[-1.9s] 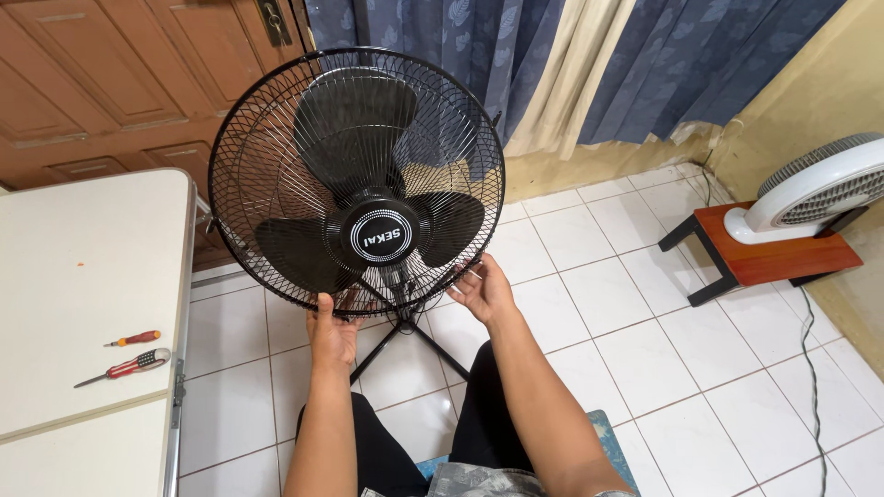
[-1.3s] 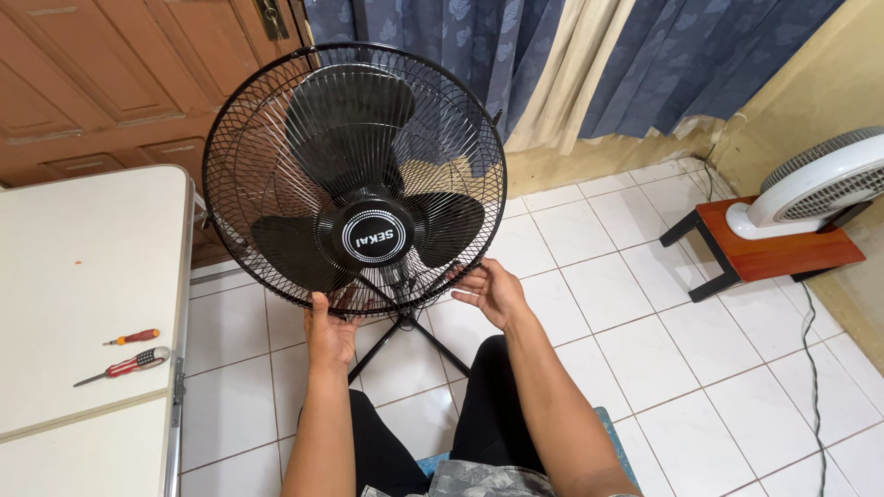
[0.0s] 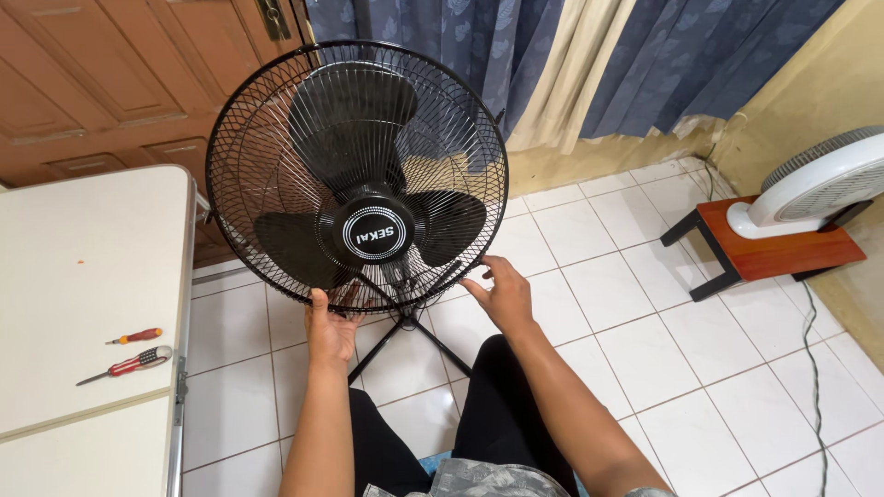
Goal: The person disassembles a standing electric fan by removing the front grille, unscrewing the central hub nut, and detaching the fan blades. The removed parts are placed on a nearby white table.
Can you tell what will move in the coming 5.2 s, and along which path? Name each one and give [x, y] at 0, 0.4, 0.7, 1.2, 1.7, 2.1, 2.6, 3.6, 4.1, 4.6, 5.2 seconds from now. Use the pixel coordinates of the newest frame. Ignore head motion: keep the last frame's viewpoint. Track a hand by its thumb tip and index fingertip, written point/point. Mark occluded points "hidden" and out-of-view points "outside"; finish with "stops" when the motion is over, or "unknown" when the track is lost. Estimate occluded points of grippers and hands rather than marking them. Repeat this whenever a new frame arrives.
black wire front grille with SEKAI badge: [365, 203] [365, 201] [362, 200] [365, 201] [365, 198] [362, 200] [364, 202] [377, 209] [388, 215] [397, 257] [397, 260]
black standing fan with rear grille: [380, 251] [380, 249] [379, 250] [381, 251] [381, 248] [381, 249] [381, 250] [384, 251] [391, 247] [393, 261] [393, 266]
left hand: [314, 290]/[324, 277] [314, 286]/[323, 279] [313, 286]/[322, 279] [312, 285]/[329, 277] [312, 285]/[326, 274] [309, 285]/[324, 276] [325, 292]/[278, 276] [273, 242]/[226, 222] [287, 247]/[243, 223] [296, 285]/[253, 252] [304, 290]/[260, 256]
right hand: [461, 283]/[482, 258] [457, 284]/[482, 266] [456, 280]/[484, 268] [459, 279]/[486, 270] [457, 278]/[484, 265] [471, 270]/[470, 260] [474, 225]/[506, 186] [486, 198]/[508, 171] [483, 166]/[509, 145] [490, 227]/[522, 193] [493, 233]/[527, 195]

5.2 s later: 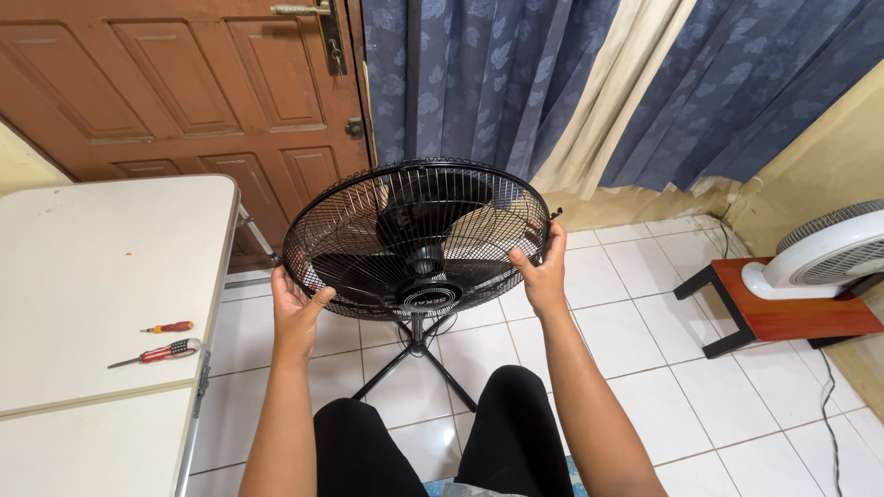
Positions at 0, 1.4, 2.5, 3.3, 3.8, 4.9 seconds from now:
black wire front grille with SEKAI badge: [421, 268] [425, 266] [425, 278] [407, 298] [346, 293] [252, 365]
left hand: [334, 287]/[297, 254] [323, 277]/[292, 250] [320, 290]/[280, 268] [295, 333]/[282, 324] [243, 350]/[260, 320] [97, 351]/[132, 396]
right hand: [512, 250]/[545, 219] [516, 243]/[552, 208] [530, 250]/[558, 217] [520, 274]/[544, 237] [500, 306]/[484, 297] [359, 313]/[359, 298]

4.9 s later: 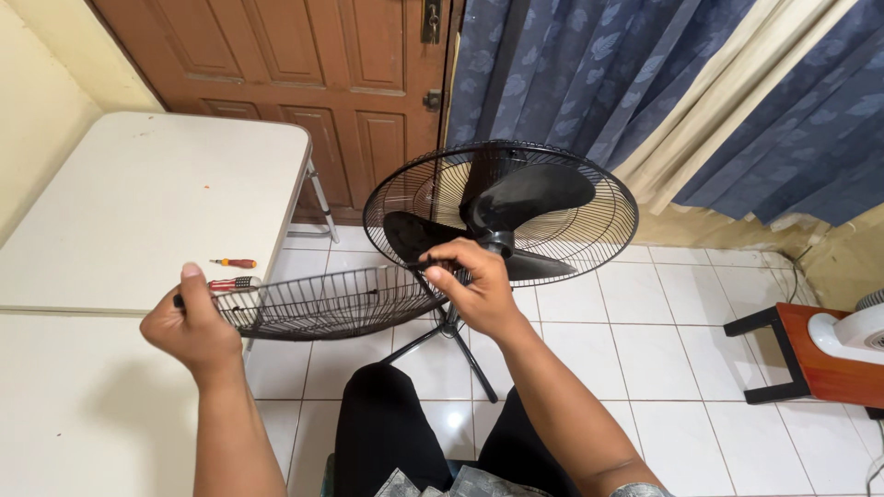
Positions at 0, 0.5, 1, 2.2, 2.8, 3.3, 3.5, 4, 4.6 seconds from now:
black wire front grille with SEKAI badge: [320, 304] [297, 320] [269, 320] [266, 332] [221, 311] [182, 303] [165, 305] [174, 306] [195, 260]
left hand: [188, 265]/[210, 313] [162, 306]/[180, 344] [131, 319]/[149, 358] [110, 348]/[113, 389] [3, 381]/[32, 367] outside/[57, 422] [4, 437]/[50, 430] [56, 438]/[90, 435] [83, 383]/[113, 375]
right hand: [427, 271]/[428, 258] [396, 270]/[396, 277] [370, 257]/[381, 253] [407, 253]/[396, 240] [397, 261]/[381, 248] [349, 260]/[338, 258] [341, 259]/[334, 256] [341, 274]/[347, 257] [347, 247]/[351, 240]

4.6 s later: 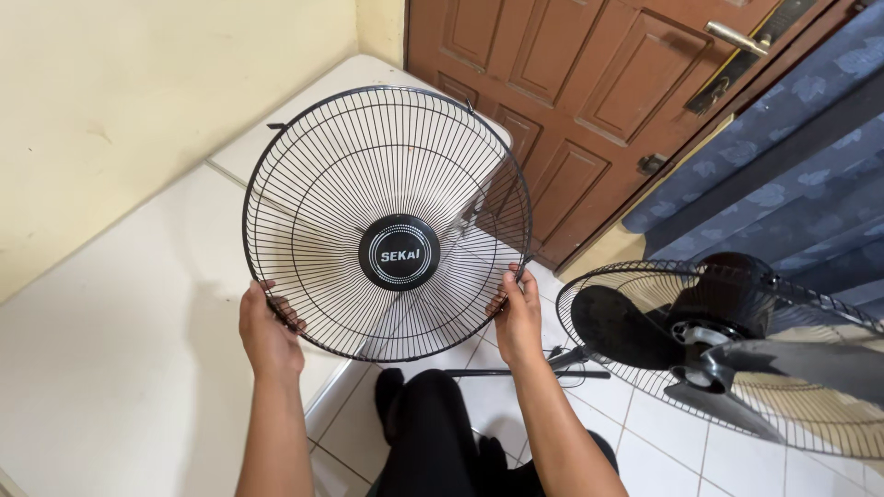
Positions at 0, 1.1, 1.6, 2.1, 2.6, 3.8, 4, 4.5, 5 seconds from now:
black wire front grille with SEKAI badge: [391, 232] [412, 150] [379, 136] [379, 134] [372, 122] [378, 101] stops
left hand: [251, 284]/[271, 287] [351, 225]/[314, 199] [337, 196]/[313, 202] [345, 206]/[303, 201] [342, 197]/[294, 188] [385, 199]/[368, 189] [402, 214]/[390, 202] [442, 231]/[434, 217] [477, 262]/[475, 243]
right hand: [507, 275]/[509, 267] [506, 207]/[509, 203] [460, 167]/[471, 173] [446, 166]/[453, 168] [417, 170]/[456, 158] [431, 216]/[460, 192] [443, 230]/[468, 204] [469, 256]/[491, 227] [503, 292]/[524, 263]

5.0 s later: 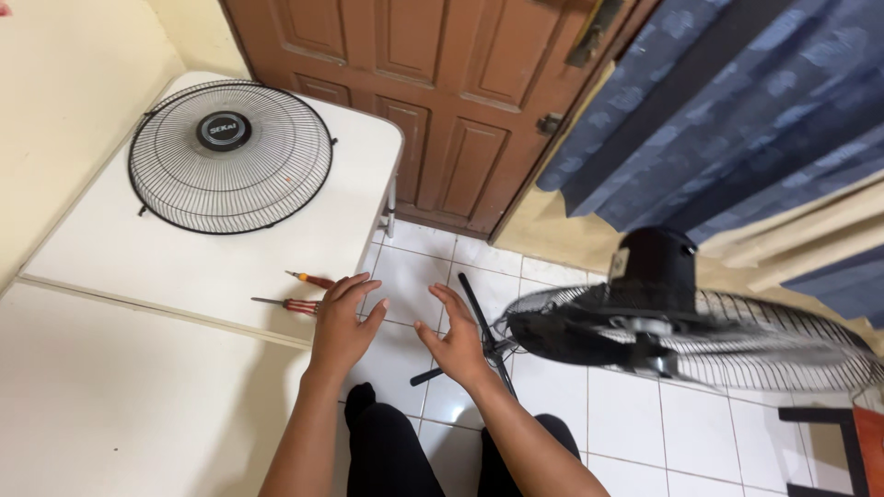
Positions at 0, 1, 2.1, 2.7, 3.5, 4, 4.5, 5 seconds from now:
black standing fan with rear grille: [633, 329] [563, 292] [545, 286] [546, 293] [562, 282] stops
left hand: [384, 304]/[377, 285] [490, 263]/[492, 245] [468, 245]/[468, 234] [472, 249]/[471, 238] [477, 203]/[474, 214] [477, 207]/[481, 213] [464, 253]/[475, 256] [469, 253]/[474, 257]
right hand: [418, 325]/[431, 288] [619, 362]/[630, 348] [722, 311]/[708, 297] [717, 311]/[705, 302] [746, 285]/[731, 292] [735, 284]/[725, 284] [724, 278]/[715, 278] [727, 278]/[717, 277]

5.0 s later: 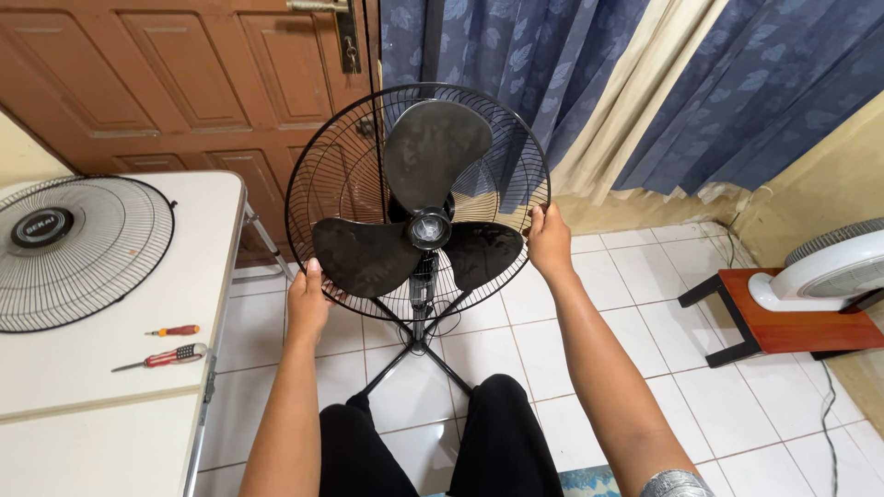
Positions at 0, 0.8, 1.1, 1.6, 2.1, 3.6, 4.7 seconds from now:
black three-blade fan propeller: [427, 224] [427, 224] [427, 224] [424, 206] [425, 211] [432, 204] [437, 218]
left hand: [312, 260]/[329, 264] [316, 257]/[299, 245] [319, 252]/[271, 230] [331, 256]/[317, 230] [337, 261]/[300, 223] [417, 212]/[407, 203] [421, 225]/[404, 254]
right hand: [536, 206]/[533, 208] [524, 224]/[529, 211] [524, 234]/[536, 217] [504, 234]/[531, 199] [504, 234]/[512, 224] [492, 231]/[507, 206] [427, 236]/[451, 248]

